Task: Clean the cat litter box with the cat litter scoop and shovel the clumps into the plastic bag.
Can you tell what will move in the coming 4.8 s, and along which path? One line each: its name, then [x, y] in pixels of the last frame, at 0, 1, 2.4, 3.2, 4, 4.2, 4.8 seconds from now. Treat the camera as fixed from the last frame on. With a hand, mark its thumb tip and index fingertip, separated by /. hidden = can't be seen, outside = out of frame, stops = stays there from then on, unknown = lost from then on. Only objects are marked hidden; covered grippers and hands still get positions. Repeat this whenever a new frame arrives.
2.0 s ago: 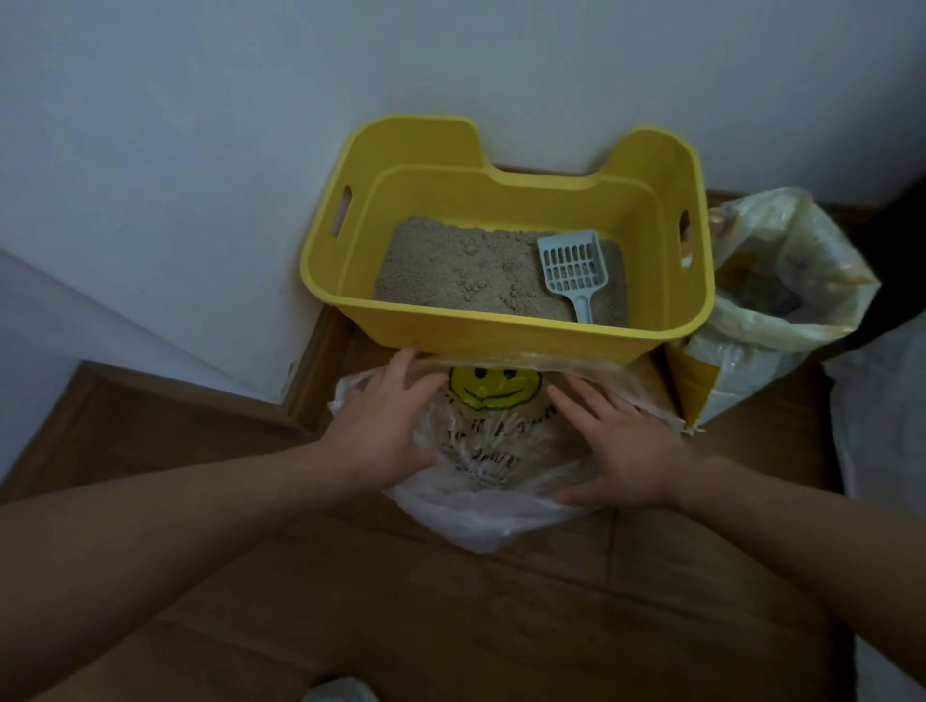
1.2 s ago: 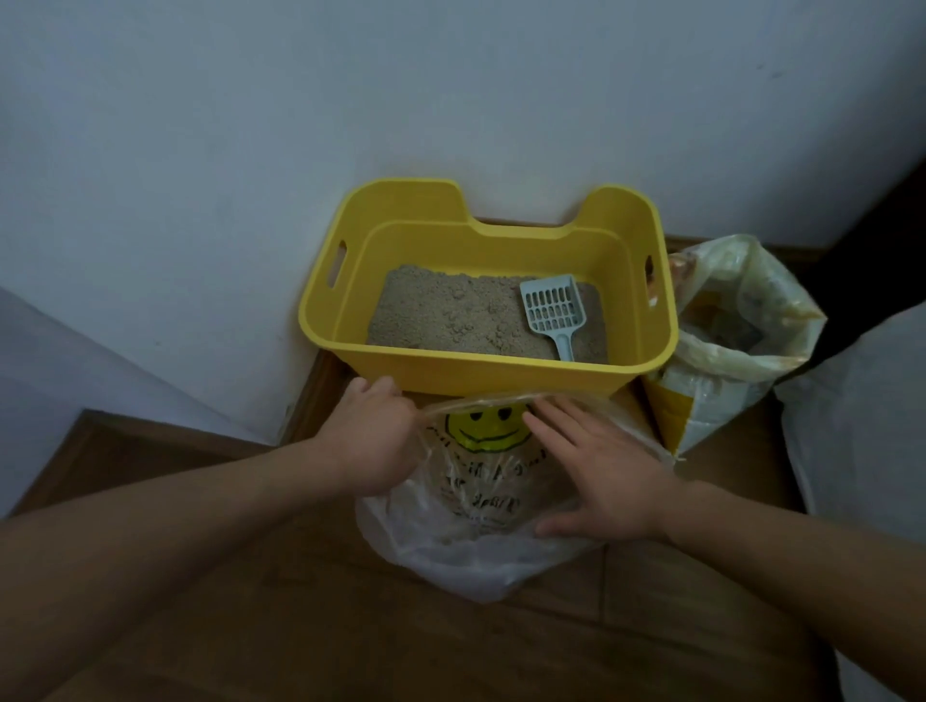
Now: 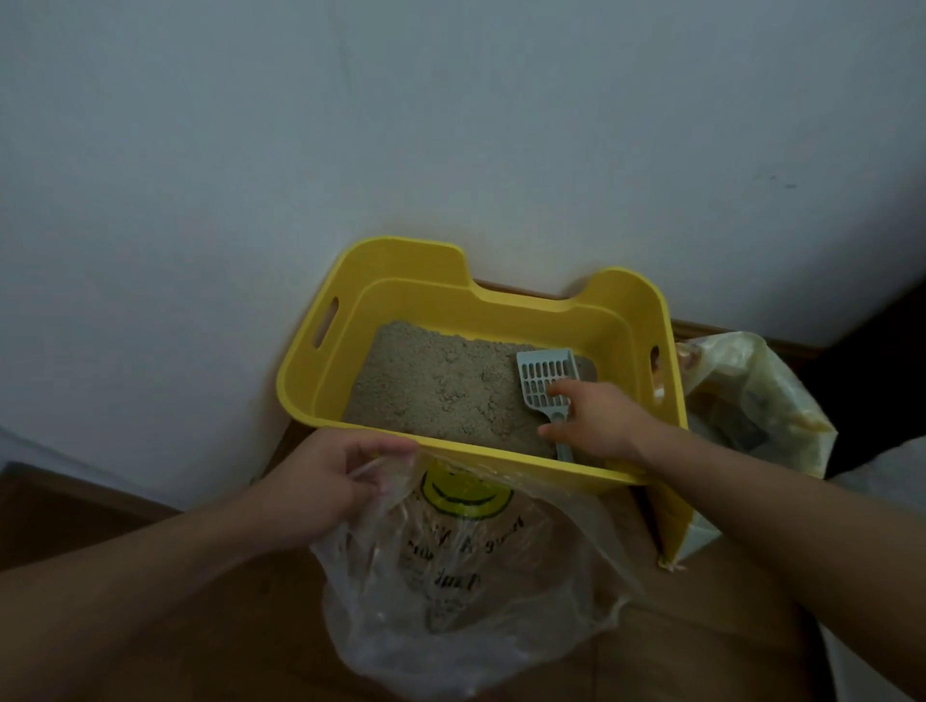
clear plastic bag with smiley face: [463, 564] [460, 560] [446, 564] [430, 551] stops
light blue litter scoop: [551, 391] [552, 391] [569, 429] [443, 409] [409, 407] stops
left hand: [370, 495]/[422, 448] [386, 484]/[426, 444] [384, 437]/[405, 415] [368, 432]/[385, 409] [363, 436]/[381, 416] stops
right hand: [538, 425]/[547, 384] [540, 452]/[551, 448] [600, 412]/[615, 409] [483, 405]/[488, 407] [449, 409]/[448, 408] [449, 414]/[452, 412] [457, 410]/[448, 414]

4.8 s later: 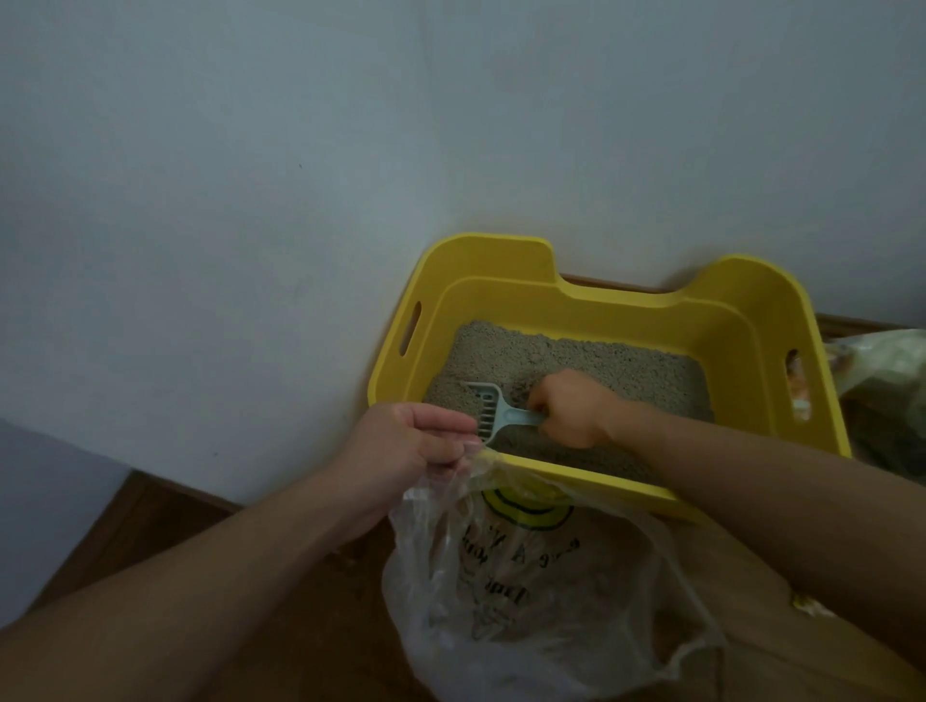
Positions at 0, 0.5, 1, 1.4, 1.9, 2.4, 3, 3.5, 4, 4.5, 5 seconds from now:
clear plastic bag with smiley face: [531, 586] [531, 582] [532, 583] [533, 588] [526, 599] [522, 611] [524, 623] [521, 618] [518, 614] [525, 613] [542, 608]
light blue litter scoop: [492, 412] [485, 407] [485, 407] [513, 391] [573, 398] [611, 475] [558, 588] [557, 583] [555, 583] [602, 448] [644, 405]
left hand: [460, 459]/[475, 434] [459, 461]/[474, 436] [458, 460]/[473, 435] [456, 457]/[470, 435] [428, 471]/[446, 451] [421, 493]/[435, 477] [426, 494]/[443, 477] [423, 490]/[439, 474] [422, 492]/[439, 474] [428, 487]/[446, 465] [462, 457]/[478, 431]
right hand: [548, 420]/[537, 423] [546, 424]/[537, 424] [547, 422]/[538, 422] [585, 410]/[569, 408] [663, 422]/[643, 414] [733, 515]/[704, 498] [671, 595]/[639, 590] [663, 583]/[667, 628] [661, 582]/[657, 614] [722, 483]/[702, 464] [742, 409]/[723, 413]

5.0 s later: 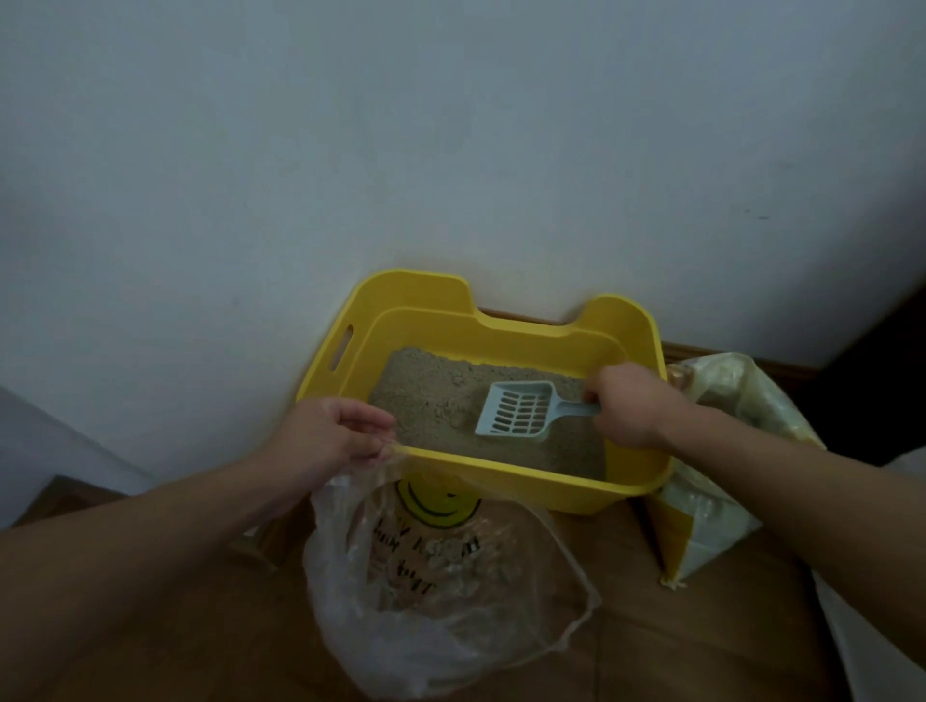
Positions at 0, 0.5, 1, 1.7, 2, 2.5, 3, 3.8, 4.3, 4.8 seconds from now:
clear plastic bag with smiley face: [437, 576] [436, 562] [429, 547] [424, 543] [430, 552] [430, 567] [427, 575] stops
light blue litter scoop: [532, 410] [537, 414] [452, 406] [426, 398] [442, 398] [461, 398] [473, 402] [456, 558] [453, 544] [453, 523]
left hand: [375, 449]/[390, 427] [373, 442]/[383, 423] [375, 441]/[383, 419] [379, 442]/[385, 420] [376, 444]/[384, 422] [357, 454]/[367, 432] [345, 464]/[355, 444] [346, 469]/[357, 449] stops
right hand: [603, 409]/[591, 414] [580, 410]/[581, 410] [502, 401]/[500, 409] [477, 407]/[466, 411] [508, 406]/[489, 407] [535, 407]/[512, 406] [553, 421]/[530, 412] [545, 533]/[525, 545] [541, 523]/[537, 554] [543, 505]/[518, 509]

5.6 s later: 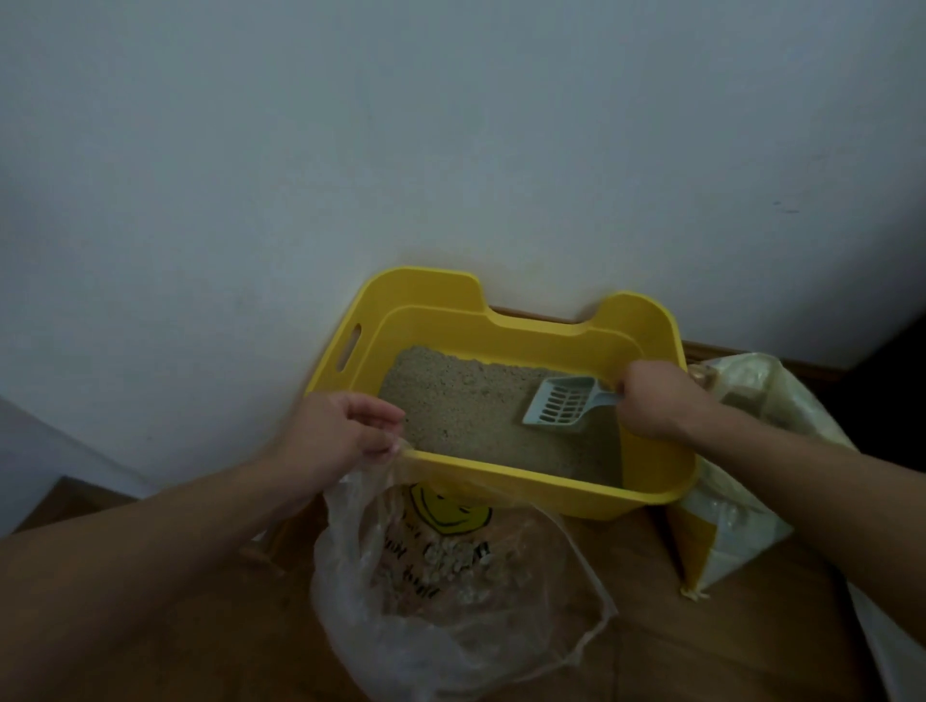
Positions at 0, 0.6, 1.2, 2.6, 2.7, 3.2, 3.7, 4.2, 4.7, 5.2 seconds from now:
clear plastic bag with smiley face: [449, 583] [445, 552] [434, 531] [445, 570] [444, 576] [445, 587] [439, 591] [433, 599] stops
light blue litter scoop: [573, 401] [533, 387] [455, 369] [473, 380] [479, 380] [504, 395] [506, 417] [476, 536] [460, 560] [456, 543]
left hand: [390, 446]/[400, 423] [393, 436]/[402, 411] [392, 437]/[399, 413] [374, 450]/[384, 427] [372, 453]/[382, 430] [369, 469]/[380, 445] [353, 470]/[364, 449] [343, 486]/[349, 460] [349, 485]/[358, 457] [355, 484]/[362, 455]
right hand: [624, 402]/[626, 409] [576, 387]/[574, 389] [495, 368]/[488, 372] [535, 393]/[512, 381] [545, 395]/[522, 382] [576, 408]/[549, 395] [588, 433]/[560, 410] [568, 532]/[529, 521] [549, 537]/[515, 539] [539, 527]/[523, 548]

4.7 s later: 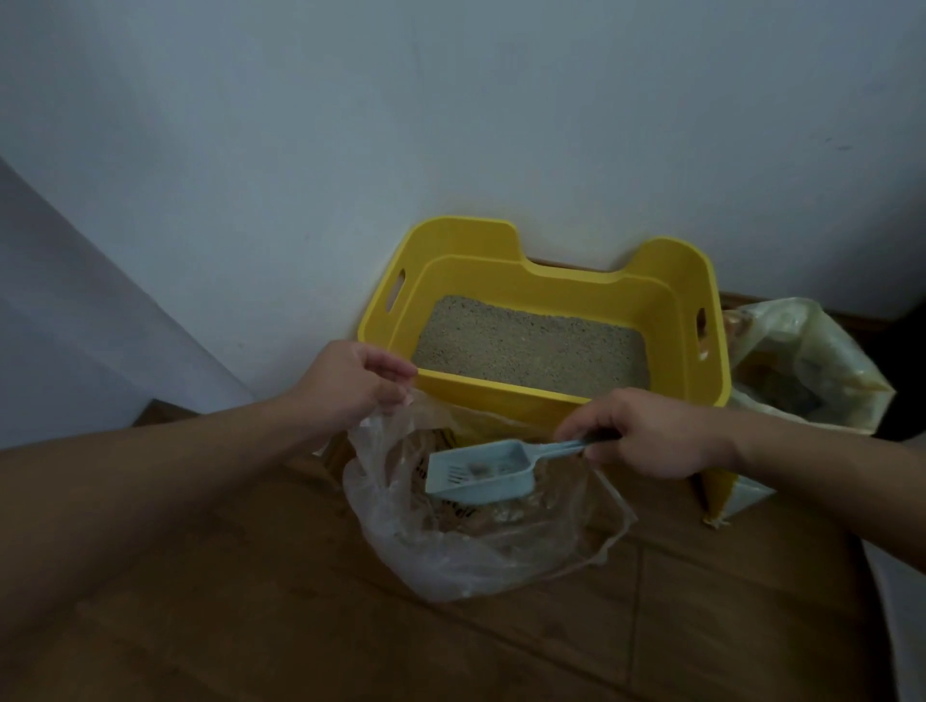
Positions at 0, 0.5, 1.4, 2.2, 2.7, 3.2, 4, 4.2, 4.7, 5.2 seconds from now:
clear plastic bag with smiley face: [477, 499] [477, 499] [475, 499] [476, 489] [473, 479] [475, 480] [476, 488] [470, 492] [460, 509] [440, 505]
light blue litter scoop: [501, 466] [496, 456] [510, 364] [489, 321] [476, 316] [475, 332] stops
left hand: [402, 402]/[409, 378] [407, 402]/[414, 377] [402, 405]/[412, 379] [416, 391]/[425, 368] [423, 383]/[431, 360] [423, 382]/[430, 358] [397, 407]/[420, 375] [397, 406]/[413, 377] [382, 414]/[386, 393] [361, 415]/[361, 397]
right hand: [581, 451]/[550, 452] [572, 445]/[556, 463] [597, 373]/[576, 388] [542, 345]/[534, 337] [511, 341]/[509, 337] [487, 338]/[497, 319] [491, 329]/[503, 304] [494, 331]/[501, 308] [503, 433]/[505, 410] [561, 490]/[553, 467]

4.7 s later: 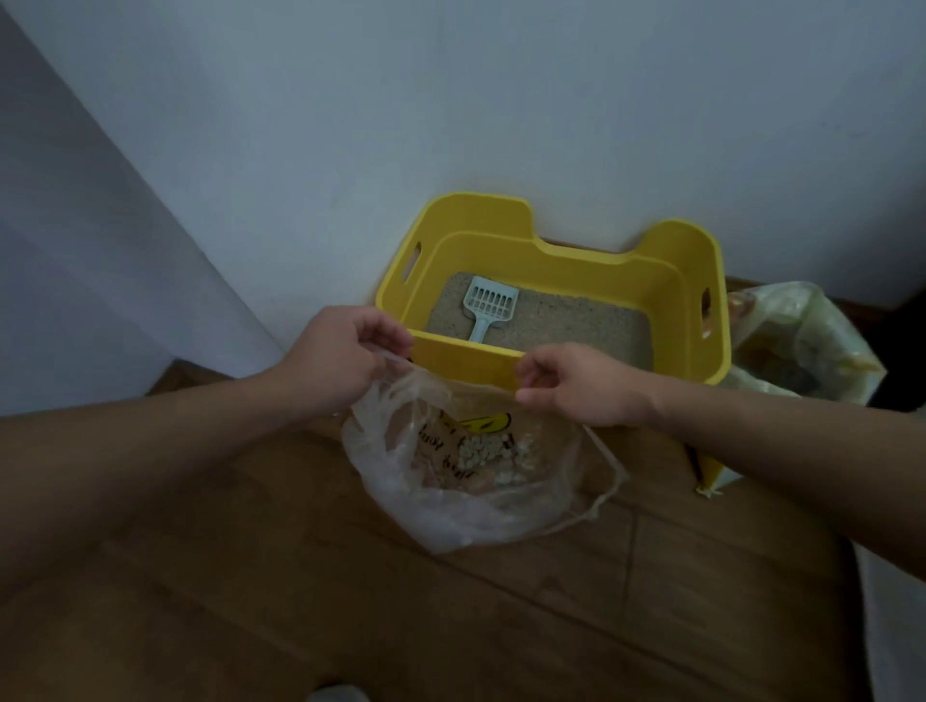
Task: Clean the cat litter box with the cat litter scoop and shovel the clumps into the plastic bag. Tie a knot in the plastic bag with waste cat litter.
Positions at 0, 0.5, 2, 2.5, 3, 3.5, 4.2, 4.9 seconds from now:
clear plastic bag with smiley face: [472, 460] [452, 459] [524, 396] [582, 394] [583, 403] [583, 391] [585, 393] [561, 405]
left hand: [401, 371]/[407, 350] [382, 370]/[383, 353] [536, 230]/[543, 186] [625, 263]/[622, 183] [634, 279]/[621, 235] [637, 248]/[589, 293] [614, 200]/[579, 271] [622, 270]/[613, 247]
right hand: [514, 394]/[515, 375] [564, 453]/[557, 433] [516, 262]/[557, 260] [560, 192]/[587, 208] [605, 248]/[558, 191] [614, 225]/[609, 157] [627, 235]/[645, 290] [615, 296]/[611, 258]

